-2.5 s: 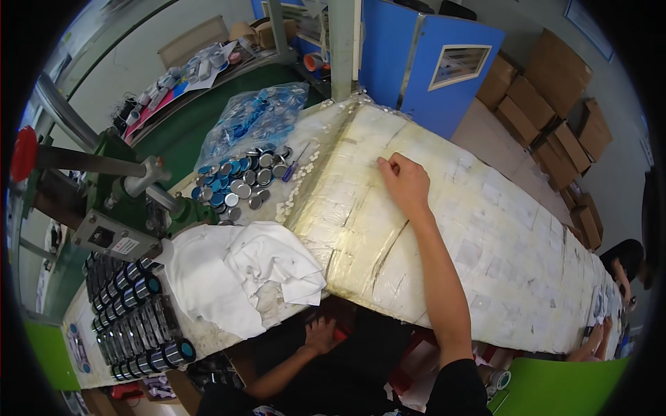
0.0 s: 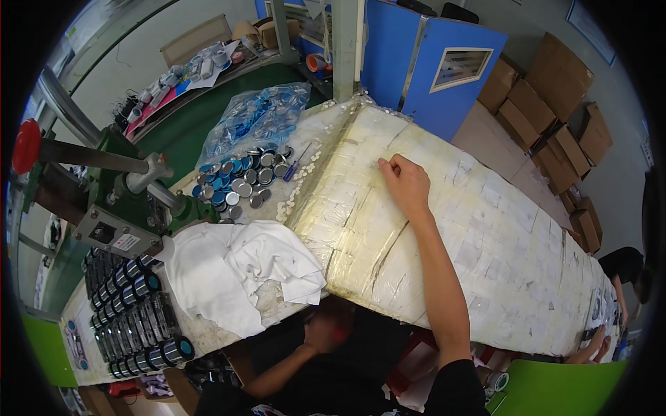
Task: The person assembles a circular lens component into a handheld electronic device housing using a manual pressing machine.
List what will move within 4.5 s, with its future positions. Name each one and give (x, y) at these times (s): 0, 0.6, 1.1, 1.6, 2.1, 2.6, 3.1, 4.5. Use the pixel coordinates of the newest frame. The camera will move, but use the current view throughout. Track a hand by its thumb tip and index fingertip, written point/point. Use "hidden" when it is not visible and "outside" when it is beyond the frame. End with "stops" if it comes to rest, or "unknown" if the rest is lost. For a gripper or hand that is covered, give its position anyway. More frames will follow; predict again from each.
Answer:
black handheld fan housing: hidden hidden hidden hidden (557, 285) (557, 285) (557, 285) (241, 293)
right hand: (383, 163)/(391, 174) (384, 163)/(392, 175) (385, 162)/(393, 174) (384, 163)/(392, 174) (384, 163)/(392, 175) (382, 163)/(391, 174) (380, 177)/(387, 183) (267, 260)/(265, 246)

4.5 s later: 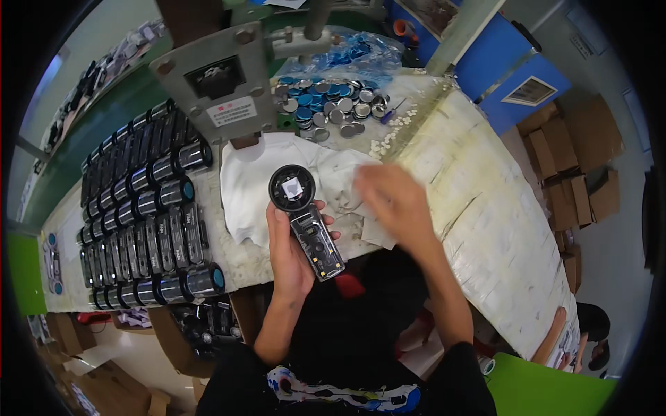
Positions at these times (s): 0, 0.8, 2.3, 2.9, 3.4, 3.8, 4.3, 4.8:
black handheld fan housing: (307, 222) (343, 254) (359, 311) (348, 319) (363, 305) (342, 253) (273, 192) (278, 182)
round blue lens cap: hidden (443, 187) (387, 291) (351, 321) (358, 267) (363, 224) (256, 154) hidden
press lever with red knob: (317, 16) hidden hidden hidden hidden hidden (358, 3) outside
left hand: (279, 210)/(303, 191) (328, 227)/(347, 225) (365, 280)/(399, 270) (376, 297)/(371, 273) (345, 327)/(366, 261) (309, 259)/(345, 258) (251, 200)/(294, 188) (254, 188)/(297, 179)
right hand: (365, 192)/(364, 177) (442, 201)/(444, 191) (423, 312)/(475, 253) (352, 364)/(393, 259) (378, 350)/(376, 256) (339, 231)/(329, 190) (566, 13)/outside unknown

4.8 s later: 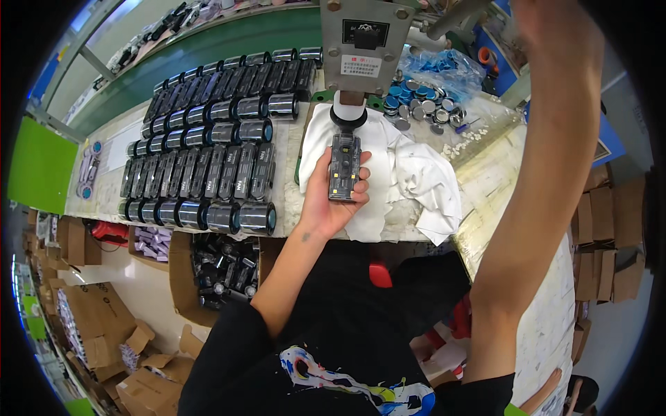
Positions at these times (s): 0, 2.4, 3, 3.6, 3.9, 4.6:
black handheld fan housing: (346, 154) (364, 197) (379, 197) (350, 242) (341, 231) (344, 198)
round blue lens cap: hidden (362, 152) (380, 148) (343, 185) (340, 165) hidden
press lever with red knob: (458, 15) hidden hidden outside outside outside
left hand: (324, 151)/(364, 156) (342, 189)/(383, 193) (387, 223)/(400, 199) (301, 266)/(403, 243) (284, 241)/(400, 245) (347, 236)/(337, 193)

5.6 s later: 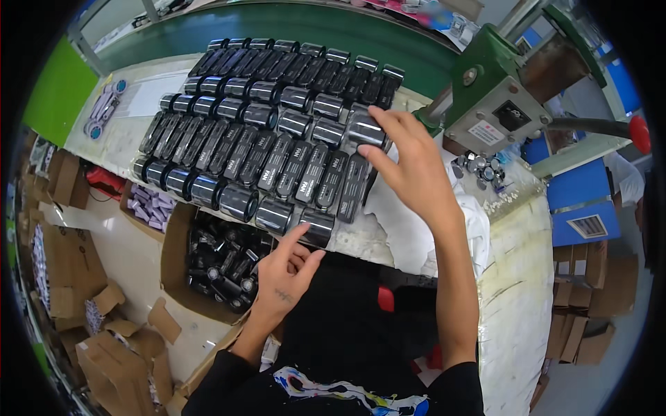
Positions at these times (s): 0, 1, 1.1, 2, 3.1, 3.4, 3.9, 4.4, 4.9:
black handheld fan housing: (357, 166) (356, 170) (358, 171) (357, 173) (372, 164) stops
left hand: (318, 255)/(305, 228) (325, 251)/(314, 222) (326, 251)/(315, 222) (325, 249)/(310, 213) (349, 226)/(347, 198) (360, 216)/(365, 180) (351, 213)/(361, 175) (348, 211)/(362, 174) (360, 211)/(363, 174)
right hand: (370, 150)/(378, 113) (366, 152)/(374, 130) (366, 152)/(374, 130) (368, 152)/(376, 129) (386, 182)/(398, 144) (390, 208)/(405, 171) stops

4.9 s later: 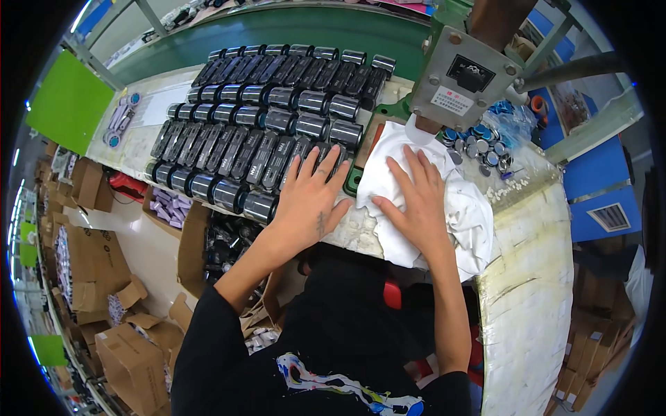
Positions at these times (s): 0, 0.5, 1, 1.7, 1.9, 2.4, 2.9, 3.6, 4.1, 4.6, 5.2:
left hand: (345, 201)/(345, 164) (355, 174)/(353, 145) (390, 90)/(384, 82) (377, 95)/(377, 80) (379, 163)/(386, 144) (391, 294)/(391, 288) (393, 288)/(388, 286) (385, 282)/(382, 278) (385, 278)/(383, 275) (399, 262)/(398, 265) (395, 262)/(390, 262)
right hand: (379, 198)/(392, 161) (376, 201)/(391, 162) (412, 227)/(429, 198) (411, 225)/(424, 200) (418, 227)/(431, 204) (395, 280)/(399, 285) (401, 281)/(398, 286) (394, 277)/(392, 280) (393, 278)/(392, 279) (395, 272)/(398, 274) (389, 271)/(389, 272)

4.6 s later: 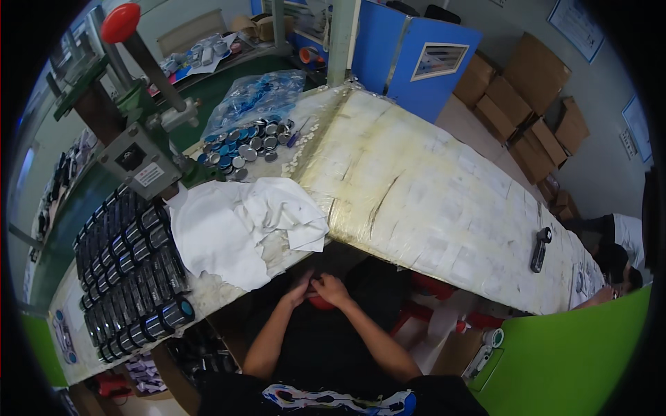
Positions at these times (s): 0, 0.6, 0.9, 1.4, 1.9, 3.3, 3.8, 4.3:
left hand: (311, 271)/(316, 272) (309, 274)/(311, 276) (307, 276)/(312, 278) (298, 300)/(292, 297) (296, 305)/(292, 308) (300, 287)/(293, 287) (298, 293)/(295, 292) (304, 287)/(303, 284)
right hand: (311, 282)/(317, 280) (308, 285)/(312, 285) (306, 289)/(308, 284) (301, 303)/(300, 298) (296, 308)/(296, 305) (299, 295)/(297, 287) (297, 299)/(301, 294) (300, 295)/(309, 292)

